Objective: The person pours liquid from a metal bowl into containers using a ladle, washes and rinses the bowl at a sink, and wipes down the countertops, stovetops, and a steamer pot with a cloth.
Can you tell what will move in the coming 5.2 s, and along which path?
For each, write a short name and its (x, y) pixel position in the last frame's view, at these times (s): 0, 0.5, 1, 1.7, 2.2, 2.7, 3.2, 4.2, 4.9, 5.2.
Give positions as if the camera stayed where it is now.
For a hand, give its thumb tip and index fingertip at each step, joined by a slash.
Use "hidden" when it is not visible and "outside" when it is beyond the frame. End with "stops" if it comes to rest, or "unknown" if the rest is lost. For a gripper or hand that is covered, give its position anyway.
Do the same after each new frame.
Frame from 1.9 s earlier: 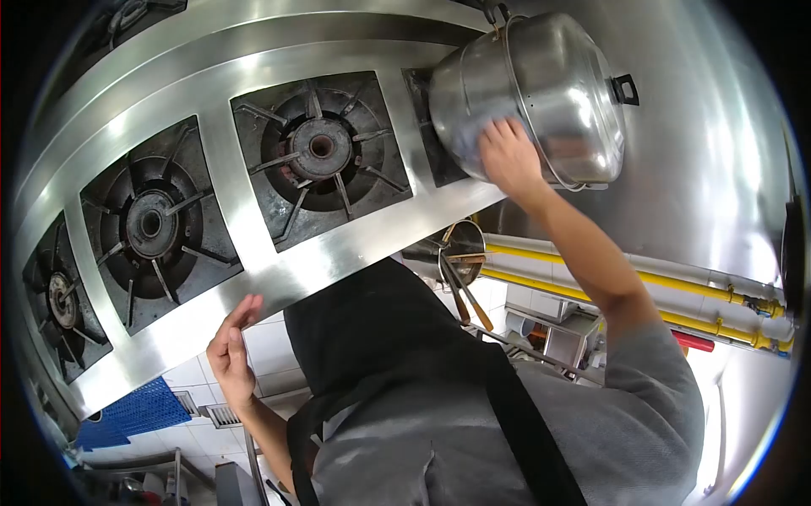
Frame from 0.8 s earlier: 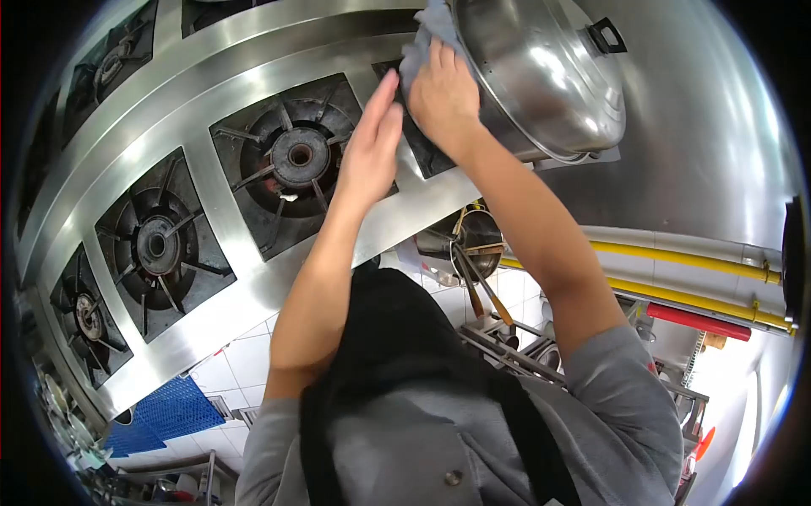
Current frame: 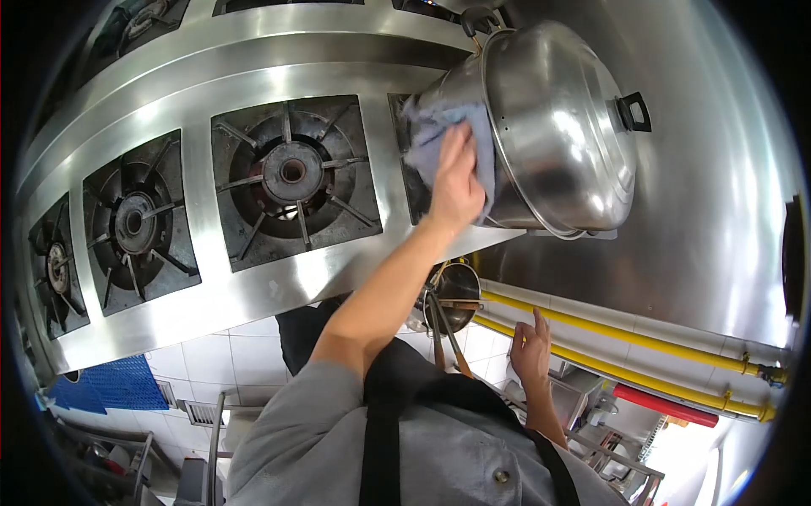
blue-gray cloth: (449, 152) (447, 143) (441, 174) (445, 114) (460, 189) (510, 148) (510, 78) (587, 52) (616, 186) (643, 205)
left hand: (462, 156)/(478, 121) (466, 150)/(460, 115) (464, 188)/(448, 157) (459, 108)/(453, 85) (486, 200)/(476, 179) (541, 152)/(529, 138) (535, 53)/(519, 47) (600, 57)/(597, 54) (623, 222)/(640, 206) (681, 166)/(663, 170)
right hand: (520, 330)/(520, 325) (536, 328)/(536, 327) (526, 341)/(526, 339) (525, 334)/(526, 331) (581, 317)/(580, 308) (633, 87)/(636, 90) (630, 86)/(627, 95) (640, 105)/(630, 100) (678, 107)/(667, 116) (645, 210)/(659, 202)

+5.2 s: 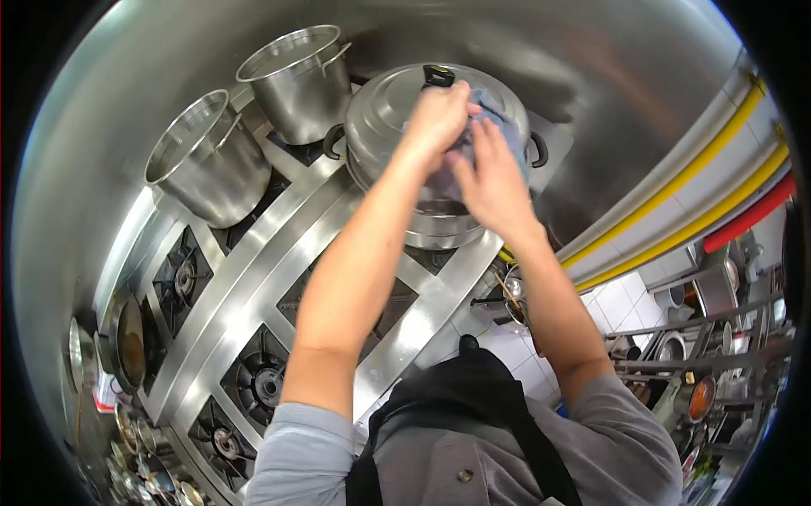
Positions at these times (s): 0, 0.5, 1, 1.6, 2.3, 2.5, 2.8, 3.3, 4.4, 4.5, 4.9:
blue-gray cloth: (471, 142) (504, 104) (387, 84) (464, 77) (420, 138) (475, 113) (487, 102) (481, 104) (410, 161) (426, 174) (338, 182)
left hand: (459, 83)/(469, 95) (456, 79)/(454, 71) (449, 79)/(449, 70) (449, 76)/(448, 66) (450, 78)/(448, 70) (449, 76)/(449, 70) (446, 78)/(446, 71) (446, 76)/(450, 67) (234, 212)/(237, 195) (226, 248)/(228, 231) (219, 338)/(217, 319)
right hand: (459, 152)/(480, 122) (492, 108)/(501, 89) (371, 82)/(359, 84) (468, 76)/(459, 69) (404, 163)/(388, 140) (486, 122)/(469, 103) (487, 99)/(473, 87) (493, 97)/(477, 87) (434, 189)/(413, 178) (460, 201)/(438, 195) (359, 178)/(355, 169)

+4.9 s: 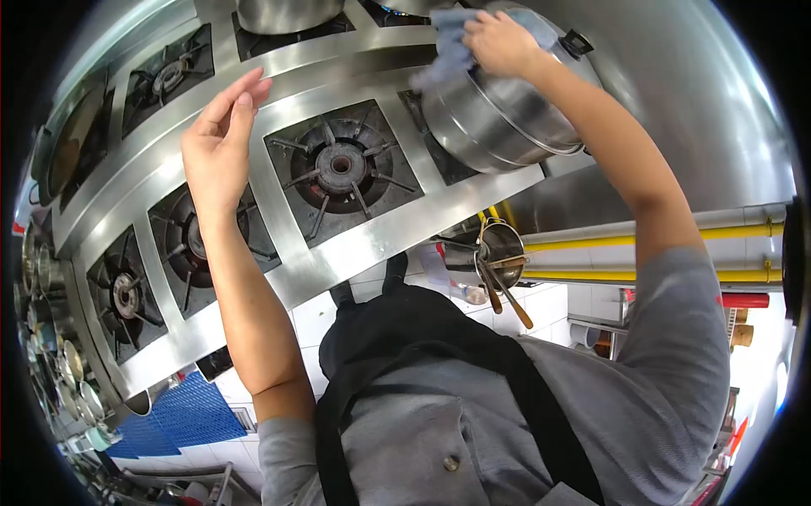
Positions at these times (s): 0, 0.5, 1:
blue-gray cloth: (456, 44) (464, 120) (445, 290)
left hand: (246, 94)/(256, 73) (217, 225)/(219, 205) (396, 291)/(403, 276)
right hand: (482, 54)/(479, 45) (476, 110)/(475, 90) (448, 276)/(455, 270)

